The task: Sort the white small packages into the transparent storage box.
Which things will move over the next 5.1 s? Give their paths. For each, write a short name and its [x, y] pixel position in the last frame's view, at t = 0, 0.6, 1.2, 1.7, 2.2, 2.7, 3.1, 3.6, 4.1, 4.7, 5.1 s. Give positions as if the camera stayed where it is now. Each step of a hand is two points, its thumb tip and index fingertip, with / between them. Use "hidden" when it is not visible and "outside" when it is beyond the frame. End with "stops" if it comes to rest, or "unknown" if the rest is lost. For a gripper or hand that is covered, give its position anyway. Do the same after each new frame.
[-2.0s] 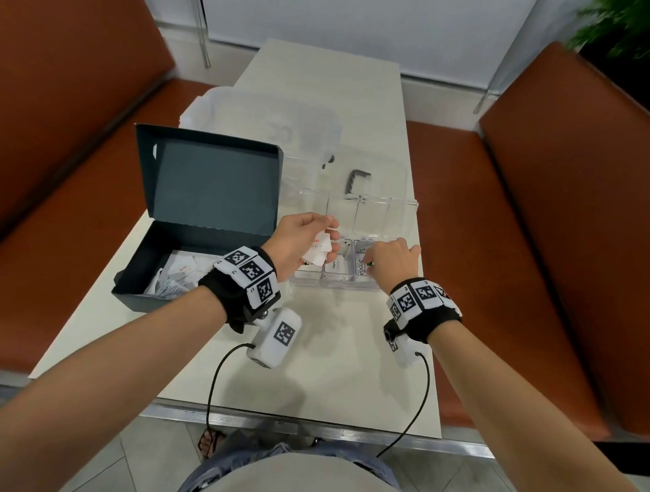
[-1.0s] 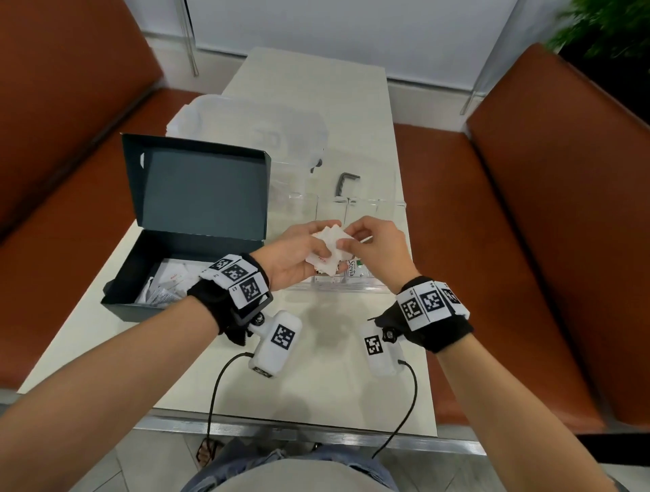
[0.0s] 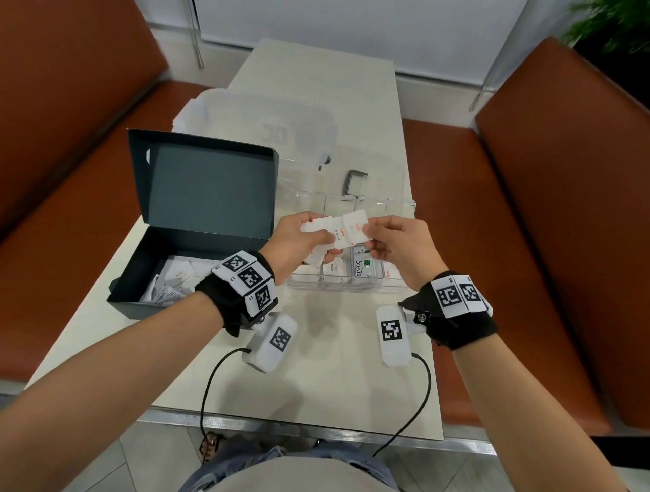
bunch of small white packets: [319, 238] [342, 237] [354, 241] [346, 242] [350, 240] [357, 246] [345, 244] [321, 222] [321, 246] [327, 245] [344, 239]
white packet with red print: [352, 227] [363, 235] [395, 247] hidden hidden hidden hidden hidden hidden hidden hidden
white packet with red print: hidden hidden hidden hidden hidden [375, 235] [381, 233] [345, 239] [350, 239] [354, 239] [381, 227]
left hand: [333, 242]/[331, 226] [356, 245]/[354, 230] [368, 243]/[364, 228] [358, 244]/[354, 228] [363, 242]/[358, 227] [372, 255]/[374, 235] [349, 251]/[353, 222] [343, 226]/[342, 219] [339, 234]/[340, 233] [345, 241]/[347, 233] [362, 228]/[363, 229]
right hand: [366, 230]/[365, 227] [368, 232]/[375, 226] [402, 239]/[396, 238] [397, 242]/[391, 243] [399, 242]/[396, 243] [372, 231]/[372, 221] [390, 229]/[388, 222] [355, 237]/[353, 240] [360, 235]/[362, 237] [367, 236]/[365, 233] [395, 221]/[396, 217]

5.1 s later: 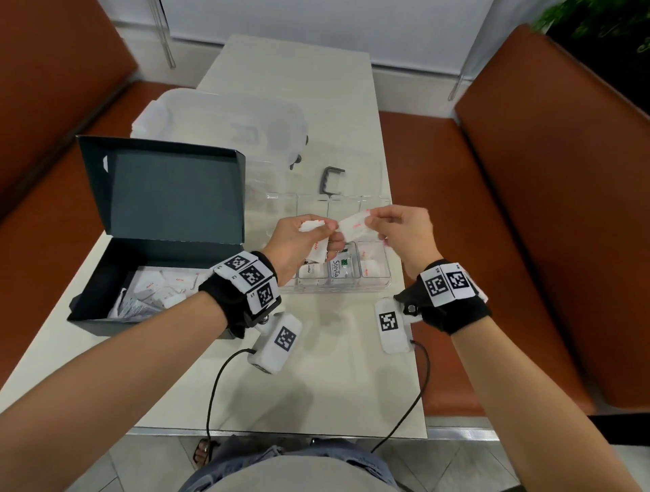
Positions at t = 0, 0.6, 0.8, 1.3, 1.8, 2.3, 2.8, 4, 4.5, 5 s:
bunch of small white packets: [316, 240] [309, 244] [306, 245] [309, 246] [316, 251] [308, 244] [305, 241] [304, 244] [278, 229] [264, 233]
white packet with red print: [354, 225] [368, 267] [368, 267] [368, 267] hidden hidden hidden hidden hidden hidden
white packet with red print: hidden hidden hidden hidden hidden [332, 245] [347, 224] [368, 265] [368, 265] hidden
white packet with black print: hidden hidden hidden hidden hidden hidden [318, 238] [318, 240] [325, 230] [310, 263]
left hand: [333, 229]/[335, 229] [329, 230]/[330, 231] [326, 230]/[326, 232] [324, 227]/[328, 232] [317, 245]/[333, 236] [321, 260]/[323, 236] [317, 252]/[312, 239] [320, 251]/[312, 238] [303, 229]/[300, 227] [287, 231]/[286, 230]
right hand: [368, 218]/[369, 214] [371, 239]/[365, 240] [370, 242]/[366, 243] [374, 247]/[370, 247] [315, 247]/[321, 236] [333, 247]/[336, 241] [360, 219]/[355, 217] [357, 231]/[361, 233] [337, 219]/[333, 221] [314, 257]/[314, 255]

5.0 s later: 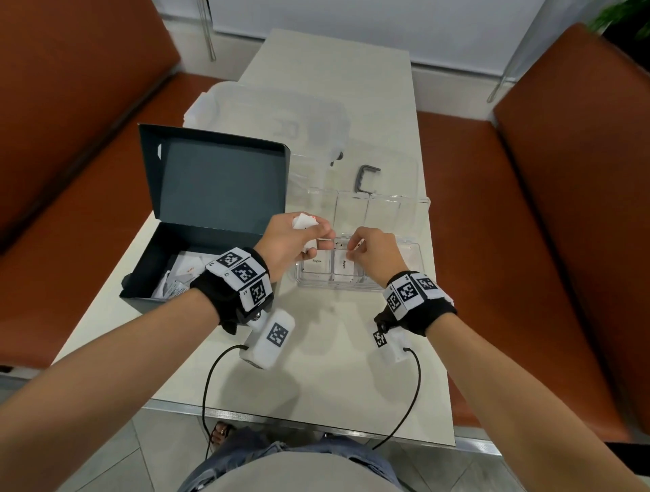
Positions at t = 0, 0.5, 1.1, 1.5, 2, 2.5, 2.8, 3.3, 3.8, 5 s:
bunch of small white packets: [306, 227] [315, 238] [345, 237] [332, 227] [320, 229] [330, 232] [356, 234] [384, 234] [417, 235] [406, 262]
white packet with black print: hidden hidden [367, 231] [364, 245] [348, 261] [347, 263] hidden hidden hidden hidden
left hand: [328, 226]/[327, 225] [322, 207]/[335, 226] [345, 249]/[359, 237] [335, 238]/[334, 223] [324, 242]/[323, 227] [336, 242]/[332, 230] [370, 247]/[369, 234] [392, 252]/[411, 238] [390, 228]/[390, 217] [367, 240]/[376, 235]
right hand: [349, 254]/[350, 252] [347, 252]/[346, 250] [371, 227]/[370, 225] [369, 235]/[368, 232] [349, 263]/[342, 251] [366, 216]/[362, 217] [369, 225]/[366, 220] [389, 230]/[394, 229] [419, 224]/[419, 225] [419, 234]/[409, 234]

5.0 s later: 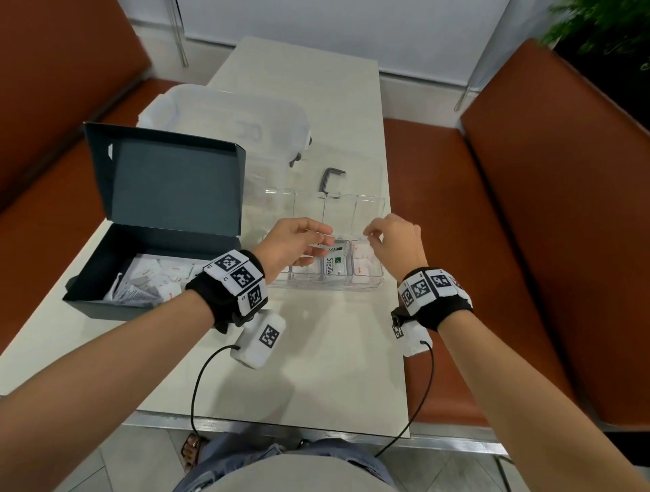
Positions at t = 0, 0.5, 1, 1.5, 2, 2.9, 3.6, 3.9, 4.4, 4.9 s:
handful of mixed white sachets: hidden hidden hidden [164, 290] [147, 247] [125, 211] [150, 244] [147, 252] [149, 232] [155, 230]
left hand: [321, 238]/[330, 233] [196, 246]/[202, 246] [130, 301]/[154, 280] [140, 305]/[162, 290] [134, 251]/[126, 245] [120, 210]/[144, 206] [124, 235]/[150, 225] [131, 245]/[162, 220] [128, 212]/[119, 212] [123, 214]/[123, 207]
right hand: [374, 232]/[365, 232] [200, 246]/[193, 246] [170, 307]/[178, 292] [162, 311]/[170, 289] [151, 260]/[157, 255] [126, 216]/[126, 209] [162, 249]/[143, 245] [126, 235]/[138, 248] [157, 234]/[160, 244] [159, 224]/[160, 224]

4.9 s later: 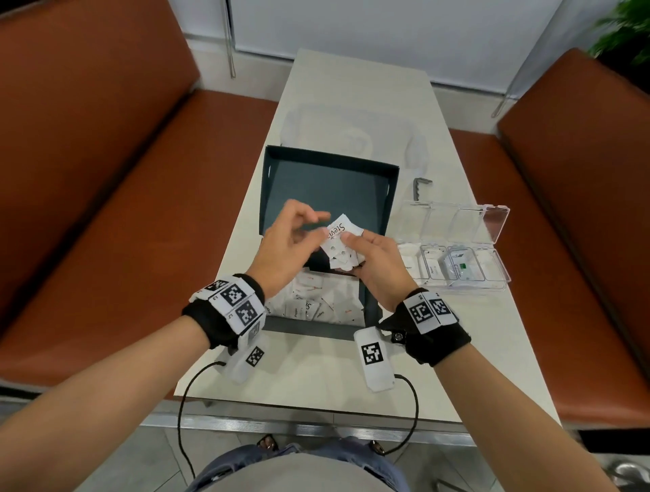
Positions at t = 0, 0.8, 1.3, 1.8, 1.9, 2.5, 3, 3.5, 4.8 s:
handful of mixed white sachets: [342, 242] [370, 244] [395, 247] [411, 249] [412, 248] [447, 248] [478, 242] [459, 240] [453, 246]
small white packet: hidden hidden [430, 229] [438, 235] [443, 235] [479, 245] [505, 249] [492, 262] [487, 268]
left hand: [326, 229]/[319, 222] [369, 228]/[389, 225] [405, 231]/[407, 225] [428, 237]/[428, 231] [429, 237]/[428, 231] [469, 239]/[469, 234] [501, 236]/[498, 229] [478, 237]/[471, 229] [472, 243]/[469, 236]
right hand: [344, 237]/[334, 236] [368, 232]/[370, 220] [434, 225]/[434, 205] [441, 229]/[436, 221] [447, 229]/[442, 222] [476, 242]/[476, 239] [500, 234]/[494, 223] [490, 248]/[485, 249] [491, 251]/[484, 252]

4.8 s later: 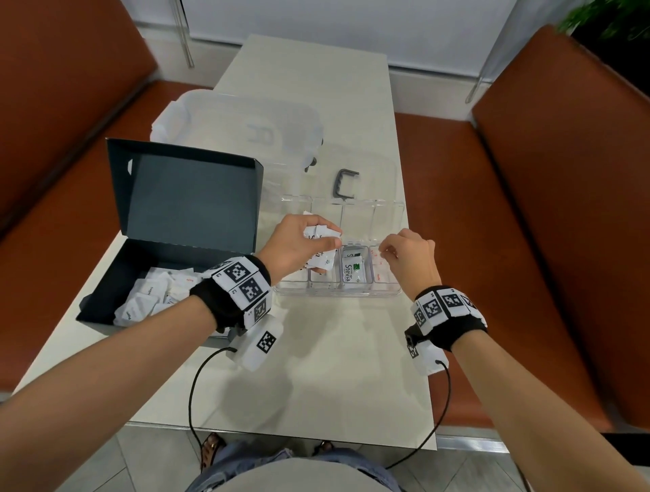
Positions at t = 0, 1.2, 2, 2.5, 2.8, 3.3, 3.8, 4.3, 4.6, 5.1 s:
handful of mixed white sachets: [321, 246] [309, 252] [304, 249] [310, 250] [310, 255] [307, 256] [302, 255] [306, 255] [305, 255] [310, 249]
white and green Stevia sachet: hidden hidden hidden [320, 249] [335, 242] [352, 266] [350, 267] stops
white and green Stevia sachet: hidden hidden hidden hidden hidden [308, 256] [303, 255] [307, 254] [309, 252] [335, 250]
left hand: [340, 242]/[341, 234] [313, 244]/[327, 238] [307, 241]/[321, 235] [326, 240]/[329, 238] [338, 234]/[337, 243] [324, 227]/[326, 241] [320, 225]/[322, 241] [315, 221]/[325, 241] [300, 247]/[324, 235] [333, 247]/[335, 236]
right hand: [387, 250]/[381, 251] [363, 266]/[366, 261] [360, 275]/[360, 262] [339, 225]/[333, 225] [350, 234]/[346, 223] [362, 257]/[363, 249] [358, 271]/[355, 255] [358, 276]/[349, 263] [361, 261]/[353, 259] [337, 236]/[340, 230]

